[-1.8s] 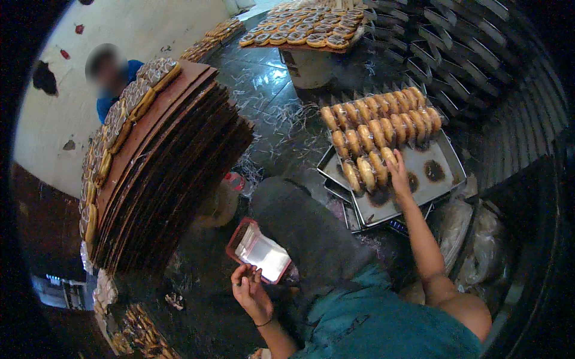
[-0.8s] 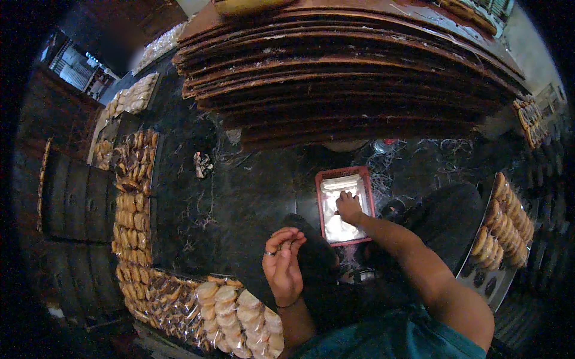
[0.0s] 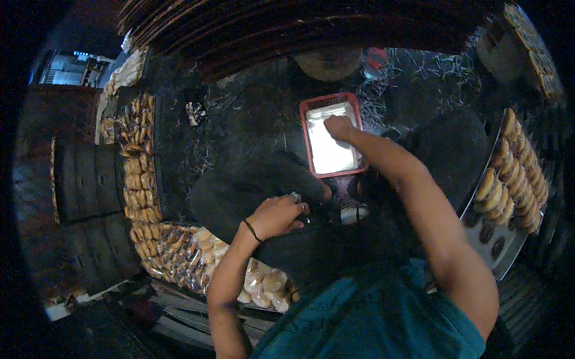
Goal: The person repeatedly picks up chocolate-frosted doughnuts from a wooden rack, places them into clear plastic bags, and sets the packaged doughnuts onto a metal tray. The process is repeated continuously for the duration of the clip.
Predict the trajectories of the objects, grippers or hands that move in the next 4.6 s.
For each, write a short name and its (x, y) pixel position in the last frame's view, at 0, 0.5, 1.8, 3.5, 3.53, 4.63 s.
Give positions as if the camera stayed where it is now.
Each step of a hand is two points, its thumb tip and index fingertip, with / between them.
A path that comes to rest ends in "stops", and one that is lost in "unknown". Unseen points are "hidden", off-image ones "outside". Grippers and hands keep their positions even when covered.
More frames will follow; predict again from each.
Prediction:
clear plastic bag: (330, 139) (341, 109) (322, 69) (364, 119) (364, 121) (327, 112)
left hand: (300, 226)/(304, 210) (310, 221)/(315, 212) (236, 232)/(343, 249) (241, 65)/(262, 83) (243, 66)/(262, 82) (289, 217)/(314, 224)
right hand: (333, 129)/(331, 126) (335, 96)/(335, 90) (330, 85)/(333, 77) (351, 106)/(350, 100) (350, 106)/(350, 101) (346, 116)/(346, 109)

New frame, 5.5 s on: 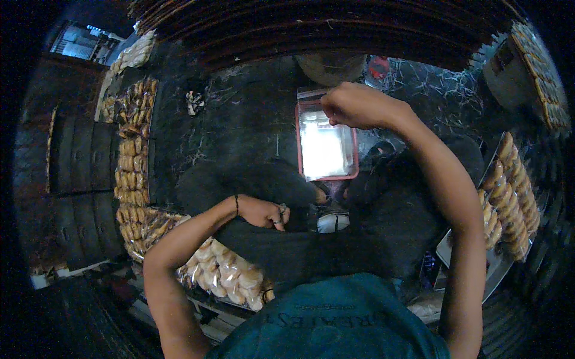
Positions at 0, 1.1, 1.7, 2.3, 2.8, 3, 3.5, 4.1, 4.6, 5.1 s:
chocolate-frosted doughnut: outside outside outside outside outside outside hidden (278, 134) (275, 123) (264, 115)
clear plastic bag: (319, 117) (337, 115) (302, 170) (303, 179) (212, 157) (224, 153) (245, 171) (278, 128) (282, 125) (256, 121)
left hand: (270, 230)/(282, 235) (264, 154)/(261, 150) (262, 141)/(271, 94) (235, 229)/(263, 126) (176, 164)/(184, 140) (187, 164)/(197, 136) (206, 157)/(233, 135) (228, 135)/(261, 106) (224, 140)/(255, 104) (224, 131)/(265, 103)
right hand: (335, 121)/(335, 115) (333, 113)/(329, 107) (328, 204)/(300, 183) (288, 205)/(286, 141) (280, 105)/(262, 56) unknown

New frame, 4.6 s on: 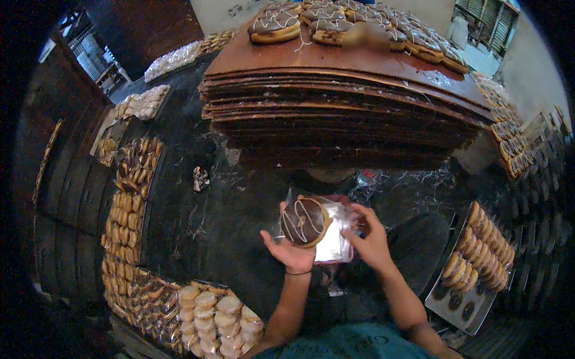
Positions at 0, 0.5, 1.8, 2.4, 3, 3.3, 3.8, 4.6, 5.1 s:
chocolate-frosted doughnut: (304, 222) (300, 216) (365, 269) (369, 273) (366, 246) (363, 255) (457, 270) (472, 281) (475, 281)
clear plastic bag: (313, 224) (296, 221) (365, 259) (370, 263) (366, 246) (363, 254) (454, 269) (472, 281) (475, 281)
left hand: (261, 231)/(286, 204) (267, 226)/(297, 205) (338, 252)/(340, 244) (356, 251)/(354, 243) (341, 257)/(333, 254) (337, 258)/(337, 259) (346, 261)/(346, 258) (266, 264)/(239, 245) (241, 267)/(210, 249)
right hand: (341, 228)/(351, 207) (314, 266)/(311, 258) (389, 237)/(384, 239) (390, 251)/(390, 242) (389, 261)/(392, 263) (388, 264)/(387, 263) (456, 286)/(458, 270) (473, 279)/(479, 279) (314, 225)/(317, 216)

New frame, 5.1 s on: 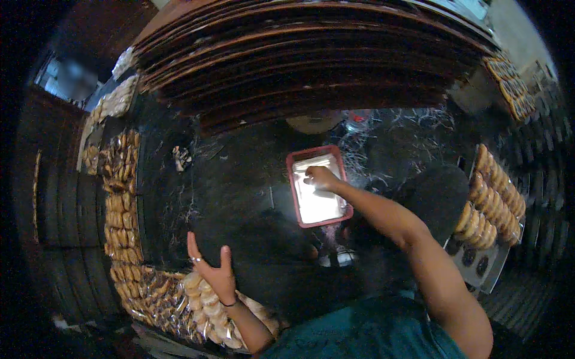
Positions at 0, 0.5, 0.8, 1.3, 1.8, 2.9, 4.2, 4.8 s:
chocolate-frosted doughnut: hidden hidden hidden hidden outside outside (340, 194) (288, 184)
clear plastic bag: hidden hidden (314, 191) (298, 220) (343, 244) (278, 237) (288, 198) (290, 201)
left hand: (225, 249)/(189, 237) (223, 252)/(193, 241) (233, 257)/(203, 247) (268, 216)/(290, 199) (292, 301)/(310, 191) (229, 236)/(239, 210) (247, 209)/(258, 183) (252, 208)/(277, 190)
right hand: (303, 185)/(305, 175) (308, 195)/(310, 182) (305, 194)/(308, 183) (330, 232)/(301, 228) (342, 277)/(325, 249) outside (346, 229)/(359, 145) (291, 203)/(285, 191)

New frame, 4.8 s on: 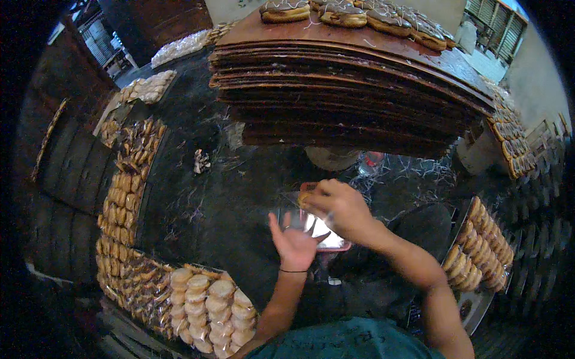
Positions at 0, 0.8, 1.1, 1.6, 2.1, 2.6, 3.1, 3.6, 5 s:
chocolate-frosted doughnut: (307, 200) (314, 205) (321, 214) (373, 256) (371, 256) (360, 225) (363, 242) (474, 273) (481, 282)
clear plastic bag: (307, 214) (316, 210) (324, 218) (376, 243) (375, 244) (361, 225) (364, 241) (474, 273) (481, 282)
left hand: (271, 213)/(295, 205) (296, 204)/(314, 191) (295, 209)/(324, 199) (346, 235)/(347, 228) (360, 229)/(356, 220) (340, 243)/(335, 252) (338, 238)/(340, 237) (325, 235)/(331, 226) (316, 258)/(311, 239)
right hand: (312, 212)/(308, 201) (362, 287)/(357, 280) (369, 233)/(366, 219) (401, 228)/(398, 227) (394, 230)/(393, 230) (386, 245)/(387, 245) (385, 252)/(383, 244) (473, 289)/(477, 272) (315, 217)/(321, 207)

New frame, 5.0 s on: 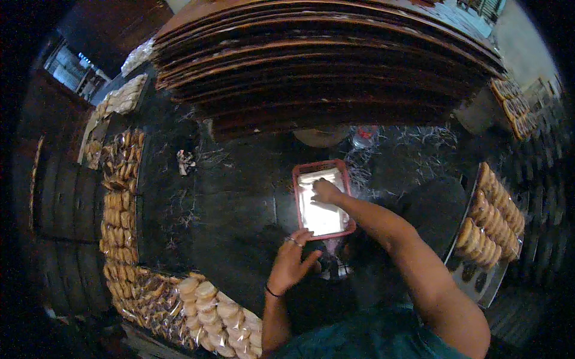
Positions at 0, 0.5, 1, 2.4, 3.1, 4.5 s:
chocolate-frosted doughnut: outside outside outside outside outside (325, 202)
clear plastic bag: hidden (316, 207) (316, 200) (246, 240) (277, 223) (290, 210)
left hand: (312, 256)/(303, 236) (320, 258)/(311, 238) (326, 251)/(320, 233) (206, 242)/(208, 219) (231, 219)/(241, 197) (237, 228)/(249, 193)
right hand: (305, 204)/(309, 191) (310, 211)/(311, 199) (315, 194)/(312, 192) (422, 212)/(405, 193) outside (330, 229)/(370, 171)

